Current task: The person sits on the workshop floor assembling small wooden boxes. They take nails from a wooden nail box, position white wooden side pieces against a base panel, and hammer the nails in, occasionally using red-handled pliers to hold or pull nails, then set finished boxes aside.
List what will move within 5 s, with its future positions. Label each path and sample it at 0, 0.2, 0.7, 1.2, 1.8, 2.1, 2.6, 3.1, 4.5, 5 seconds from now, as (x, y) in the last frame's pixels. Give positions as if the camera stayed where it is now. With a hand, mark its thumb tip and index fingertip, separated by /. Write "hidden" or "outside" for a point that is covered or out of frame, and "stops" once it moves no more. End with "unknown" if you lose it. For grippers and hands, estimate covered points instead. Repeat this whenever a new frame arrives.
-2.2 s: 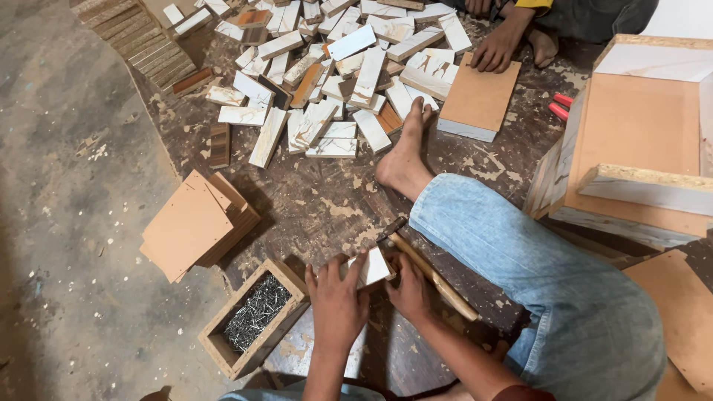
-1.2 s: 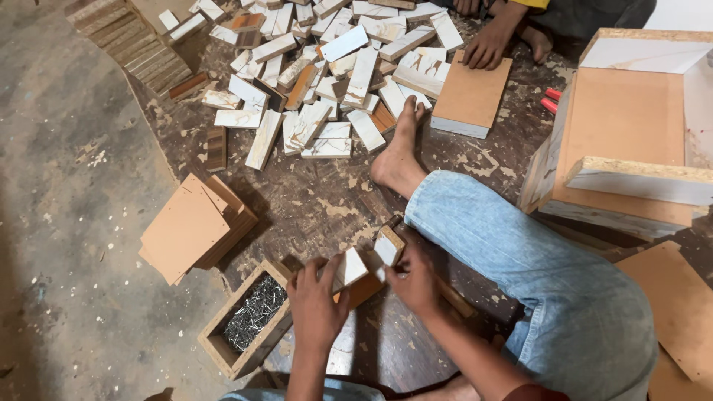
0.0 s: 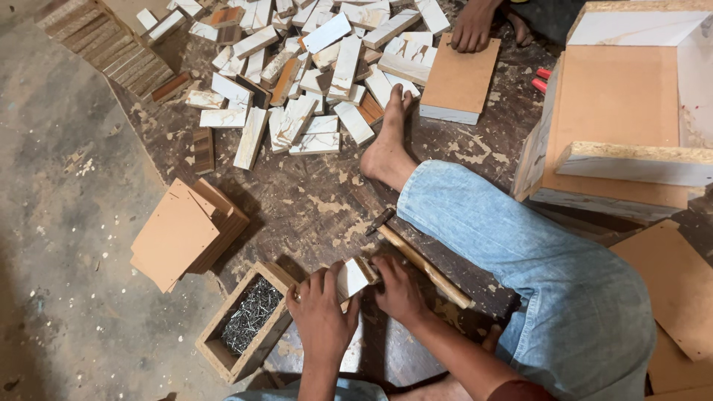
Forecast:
red-handled pliers: (541, 80) (541, 80) (541, 80) (541, 80) (541, 80) (541, 80) (541, 80) (541, 80) (419, 330) (431, 325)
white wooden side piece: (369, 270) (379, 266) (392, 289) (376, 311) (372, 306) (365, 322) (350, 300) (348, 285) (345, 342) (342, 359)
white and orange wooden box frame: (333, 285) (323, 291) (306, 300) stops
left hand: (356, 295)/(335, 262) (343, 304)/(327, 263) (380, 328)/(375, 319) (368, 312)/(350, 287) (363, 308)/(351, 285) (361, 308)/(347, 292) (352, 287)/(341, 268) (342, 280)/(331, 264) (358, 332)/(350, 310) (319, 339)/(336, 314)
right hand: (372, 285)/(367, 251) (373, 260)/(369, 245) (371, 260)/(385, 239) (358, 287)/(375, 274) (356, 285)/(373, 277) (355, 297)/(362, 290) (416, 72)/(428, 65) (433, 53)/(440, 49) (369, 365)/(376, 324) (402, 373)/(378, 342)

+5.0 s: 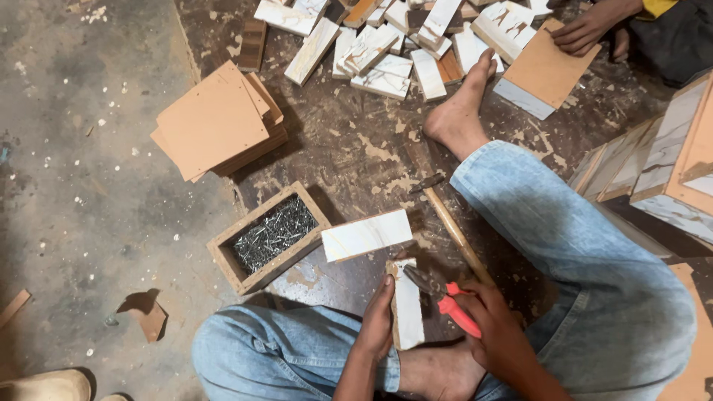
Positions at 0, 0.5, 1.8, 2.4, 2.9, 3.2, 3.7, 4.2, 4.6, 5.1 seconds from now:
red-handled pliers: (448, 303) (460, 295) (460, 295) (453, 302) (449, 289) (453, 302) (514, 274) (695, 342) (688, 288) (697, 283)
white wooden side piece: (407, 304) (402, 303) (402, 305) (417, 288) (417, 285) (413, 278) (415, 280) (392, 303) (423, 302) (441, 295)
left hand: (390, 278)/(405, 260) (395, 278)/(403, 266) (403, 281)/(411, 259) (426, 298)/(413, 257) (430, 290)/(412, 251) (427, 288)/(405, 250) (425, 290)/(407, 259) (394, 285)/(385, 267) (431, 298)/(417, 272) (452, 309)/(440, 273)
right hand: (467, 333)/(455, 298) (499, 327)/(462, 296) (502, 324)/(467, 294) (473, 332)/(461, 305) (461, 299)/(459, 292) (459, 309)/(449, 305) (507, 306)/(505, 295) (695, 356)/(683, 359) (675, 268)/(708, 270) (685, 314)/(690, 314)

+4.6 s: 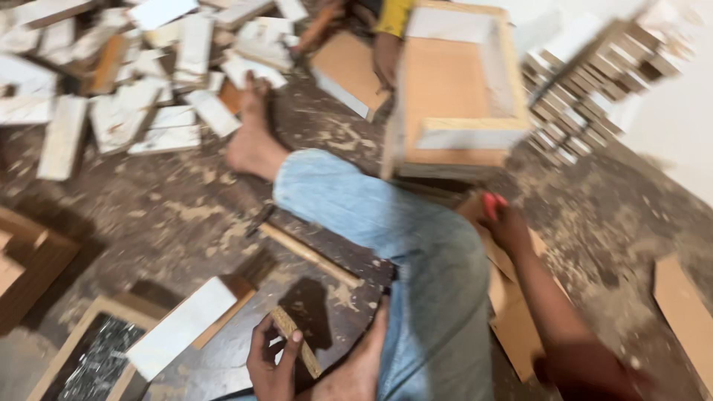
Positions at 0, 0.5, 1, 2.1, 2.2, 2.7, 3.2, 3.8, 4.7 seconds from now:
white wooden side piece: (294, 342) (292, 336) (275, 338) (286, 327) (285, 317) (238, 287) (237, 289) (236, 294) (246, 291)
white and orange wooden box frame: (185, 327) (185, 327) (185, 327) (185, 327) (185, 327) (193, 327) (196, 329) (193, 332) (199, 329)
left hand: (299, 334)/(278, 315) (308, 342)/(282, 314) (250, 385)/(237, 344) (260, 364)/(245, 350) (255, 364)/(232, 351) (217, 327)/(193, 280) (231, 323)/(206, 276) (246, 312)/(210, 278) (244, 310)/(208, 278)
right hand: (458, 206)/(480, 195) (462, 252)/(464, 250) (299, 329)/(286, 297) (317, 315)/(307, 296) (314, 302)/(309, 284) (238, 304)/(226, 271) (250, 306)/(227, 260) (245, 303)/(221, 260) (255, 299)/(241, 276)

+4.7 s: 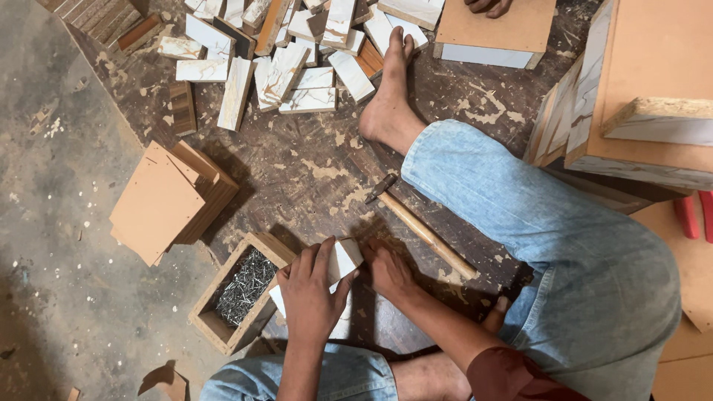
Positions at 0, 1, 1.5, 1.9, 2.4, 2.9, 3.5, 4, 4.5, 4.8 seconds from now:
left hand: (355, 274)/(329, 238) (352, 275)/(328, 236) (354, 275)/(329, 237) (353, 274)/(328, 236) (349, 276)/(326, 239) (352, 284)/(327, 241) (248, 274)/(243, 273) (225, 281)/(220, 278) (327, 264)/(330, 255) (334, 263)/(334, 255)
right hand: (365, 262)/(355, 238) (355, 260)/(340, 232) (351, 261)/(341, 229) (349, 256)/(338, 225) (355, 261)/(340, 227) (359, 268)/(341, 256) (356, 268)/(340, 256) (357, 269)/(341, 255) (359, 264)/(349, 253) (358, 262)/(349, 231)

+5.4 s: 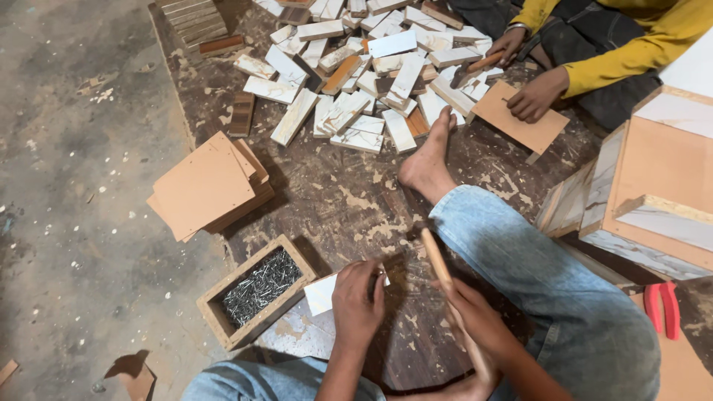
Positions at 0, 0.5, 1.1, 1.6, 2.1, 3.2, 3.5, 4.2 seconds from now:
wooden-handled hammer: (455, 303) (444, 304) (433, 312) (446, 316) (440, 308) (414, 274) (414, 276) (449, 304)
left hand: (380, 276)/(377, 261) (381, 272)/(371, 251) (378, 276)/(367, 253) (379, 277)/(371, 257) (379, 278)/(370, 255) (380, 295)/(376, 252) stops
right hand: (446, 287)/(432, 290) (461, 331)/(454, 308) (444, 337)/(446, 314) (451, 336)/(455, 313) (449, 336)/(446, 318) (388, 281)/(405, 282) (389, 281)/(404, 283) (443, 323)/(447, 301)

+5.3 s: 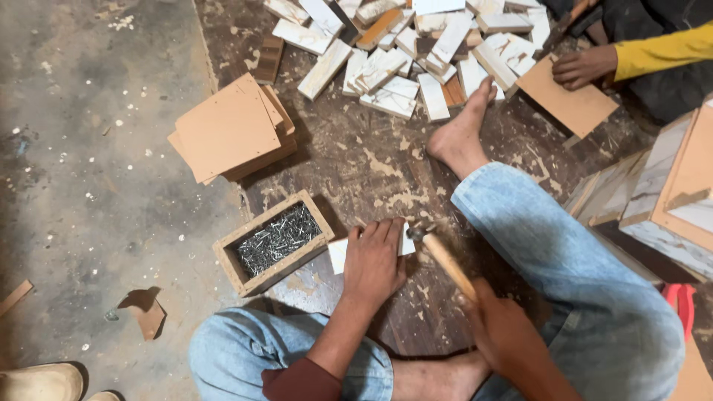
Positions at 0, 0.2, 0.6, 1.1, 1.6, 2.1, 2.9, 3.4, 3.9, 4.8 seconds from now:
wooden-handled hammer: (457, 274) (469, 283) (459, 273) (462, 228) (440, 221) (415, 212) (415, 212) (415, 212) (415, 212) hidden
white wooden side piece: hidden hidden hidden (408, 228) (381, 240) (364, 249) (360, 249) (367, 248) (371, 247) (379, 244)
white and orange wooden box frame: (371, 247) (371, 247) (371, 247) (365, 239) (407, 234) (406, 240) (405, 241) (413, 240) (415, 240) (412, 234)
small steel nail: hidden hidden hidden hidden hidden hidden hidden hidden (375, 256) (346, 238)
left hand: (399, 259)/(399, 218) (399, 262)/(399, 220) (398, 259)/(397, 218) (392, 248)/(379, 207) (361, 264)/(336, 231) (375, 262)/(363, 227) (313, 238)/(310, 226) (280, 228)/(273, 234) (378, 258)/(384, 247) (343, 244)/(350, 238)
right hand: (462, 302)/(474, 292) (467, 304)/(474, 291) (464, 300)/(470, 293) (444, 258)/(459, 223) (410, 250)/(405, 207) (379, 266)/(371, 223) (382, 264)/(370, 227) (384, 265)/(375, 226) (381, 265)/(377, 226) (414, 251)/(402, 206)

